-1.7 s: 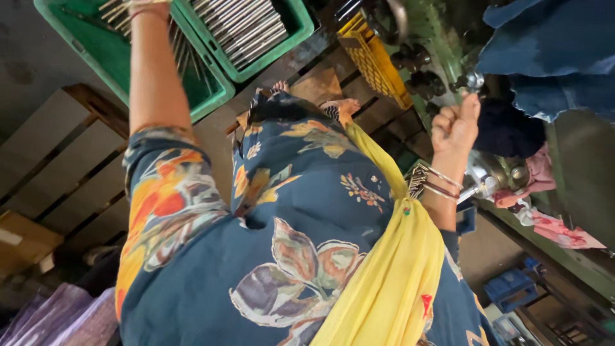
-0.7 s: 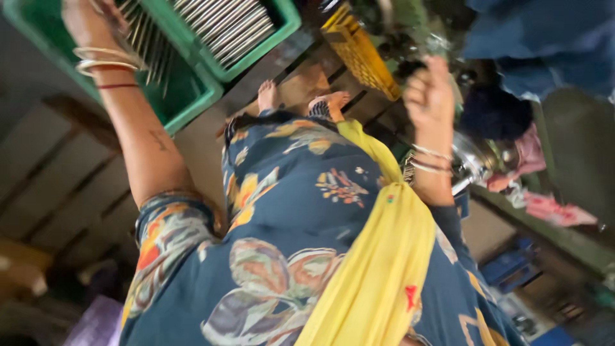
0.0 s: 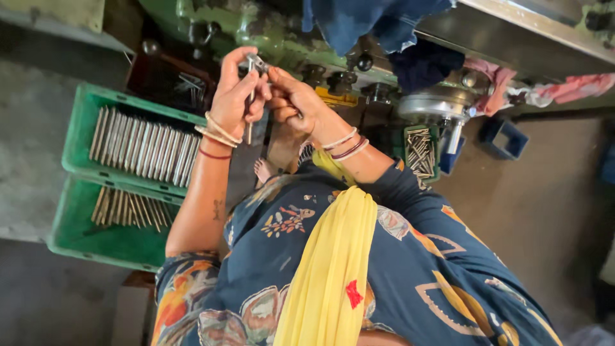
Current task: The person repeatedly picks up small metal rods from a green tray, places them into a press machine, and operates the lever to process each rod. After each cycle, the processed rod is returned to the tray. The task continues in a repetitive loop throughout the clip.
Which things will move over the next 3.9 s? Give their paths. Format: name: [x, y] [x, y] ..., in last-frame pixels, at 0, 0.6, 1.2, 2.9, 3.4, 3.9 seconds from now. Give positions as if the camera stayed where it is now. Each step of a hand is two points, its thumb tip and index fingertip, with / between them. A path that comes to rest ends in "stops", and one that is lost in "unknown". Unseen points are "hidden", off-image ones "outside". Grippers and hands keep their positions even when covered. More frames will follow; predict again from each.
metal ring clamp with pin: [256, 63] [267, 67] [363, 129] [355, 68] [333, 71] [353, 73]
steel rod: [250, 106] [259, 79] [352, 78] [354, 68] [333, 72] [353, 73]
small metal clamp key: [286, 98] [287, 78] hidden hidden hidden hidden
left hand: [255, 74]/[252, 55] [265, 68]/[259, 54] [378, 108]/[367, 107] [372, 58]/[346, 68] [350, 62]/[327, 73] [371, 60]/[350, 70]
right hand: [275, 70]/[270, 77] [292, 73]/[296, 64] [355, 108]/[358, 137] unknown

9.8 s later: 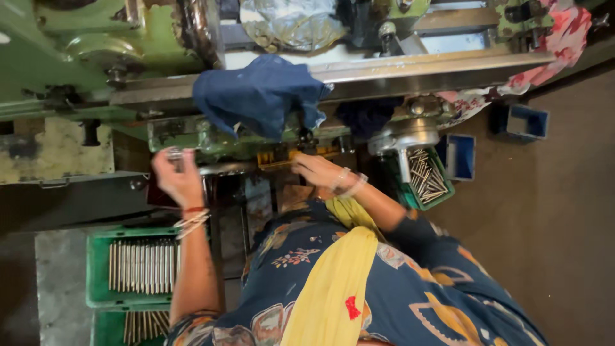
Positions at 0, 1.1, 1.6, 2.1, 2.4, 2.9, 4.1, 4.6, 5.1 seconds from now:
metal ring clamp with pin: [175, 155] [213, 152] [307, 119] [338, 101] [306, 103] [244, 138] [212, 186] [231, 201] [155, 188]
steel rod: [177, 163] [195, 183] hidden hidden hidden hidden hidden hidden hidden
steel rod: hidden hidden hidden hidden hidden hidden [179, 202] [191, 188] [155, 188]
small metal clamp key: hidden hidden hidden [348, 110] [316, 109] hidden hidden hidden [368, 166]
left hand: [187, 149]/[172, 150] [218, 153]/[199, 149] unknown
right hand: [295, 168]/[294, 167] [233, 145]/[232, 148] [318, 120]/[319, 124] [349, 107]/[347, 110] [321, 108]/[322, 111] [256, 146]/[259, 147] [222, 171]/[232, 184] [247, 175]/[253, 193] [361, 164]/[361, 167]

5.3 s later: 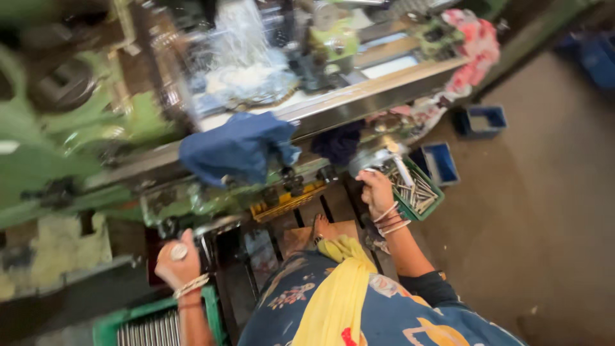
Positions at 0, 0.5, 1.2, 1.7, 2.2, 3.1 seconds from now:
metal ring clamp with pin: [179, 252] [207, 245] outside [236, 24] [230, 19] [221, 25]
steel rod: [179, 252] [207, 245] [262, 30] [256, 20] [253, 22] [249, 24]
small metal clamp key: [368, 172] [381, 98] outside outside hidden hidden
left hand: [187, 233]/[184, 255] [214, 225]/[208, 242] outside [236, 7]/[239, 20] [226, 1]/[234, 16] [217, 7]/[223, 12]
right hand: [362, 174]/[363, 177] [357, 142]/[351, 142] outside outside outside [386, 8]/[385, 5]

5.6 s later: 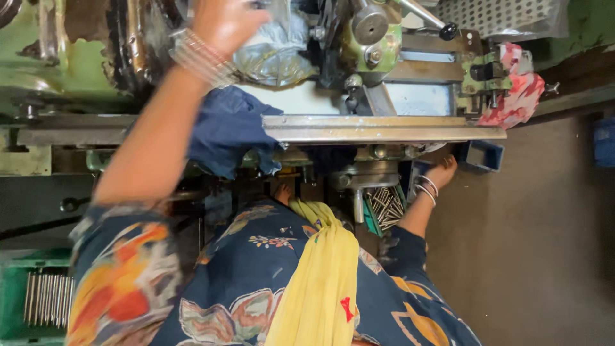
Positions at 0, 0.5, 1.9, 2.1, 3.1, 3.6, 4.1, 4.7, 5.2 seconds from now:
metal ring clamp with pin: hidden [92, 197] [168, 199] [164, 200] [210, 151] [244, 136] [227, 148] [186, 177] [168, 192]
steel rod: hidden hidden [156, 219] [147, 233] hidden hidden hidden hidden hidden
steel rod: hidden hidden hidden hidden hidden hidden hidden [96, 279] [168, 231]
small metal clamp key: hidden hidden [210, 204] [207, 205] [221, 156] [254, 143] [238, 154] [226, 202] [185, 187]
left hand: [272, 16]/[258, 6] [102, 187]/[86, 191] [166, 205]/[146, 200] [164, 207]/[144, 202] unknown
right hand: [448, 138]/[444, 142] [261, 193]/[261, 189] [185, 181]/[190, 194] [179, 189]/[180, 199] [218, 151]/[220, 156] [254, 138]/[253, 143] [237, 149]/[239, 152] [199, 183]/[198, 185] [194, 181]/[193, 190]

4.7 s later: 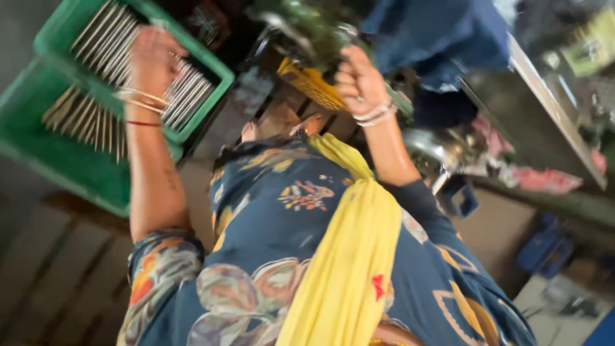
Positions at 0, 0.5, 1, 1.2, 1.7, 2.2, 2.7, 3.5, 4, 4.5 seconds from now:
metal ring clamp with pin: [346, 34] [336, 33] [342, 81] [331, 91] [426, 51] outside outside outside stops
steel rod: [176, 65] [311, 70] [314, 63] [315, 45] [423, 34] outside outside outside stops
small metal clamp key: [358, 86] [346, 42] [370, 70] [378, 78] [402, 105] hidden hidden hidden hidden hidden
left hand: [160, 30]/[174, 40] [334, 46]/[341, 24] [356, 82]/[351, 63] [358, 94]/[343, 88] [464, 43]/[434, 24] outside outside outside outside outside
right hand: [351, 48]/[349, 51] [359, 43]/[349, 51] [351, 72]/[344, 92] [342, 92]/[334, 117] [411, 101]/[410, 104] unknown

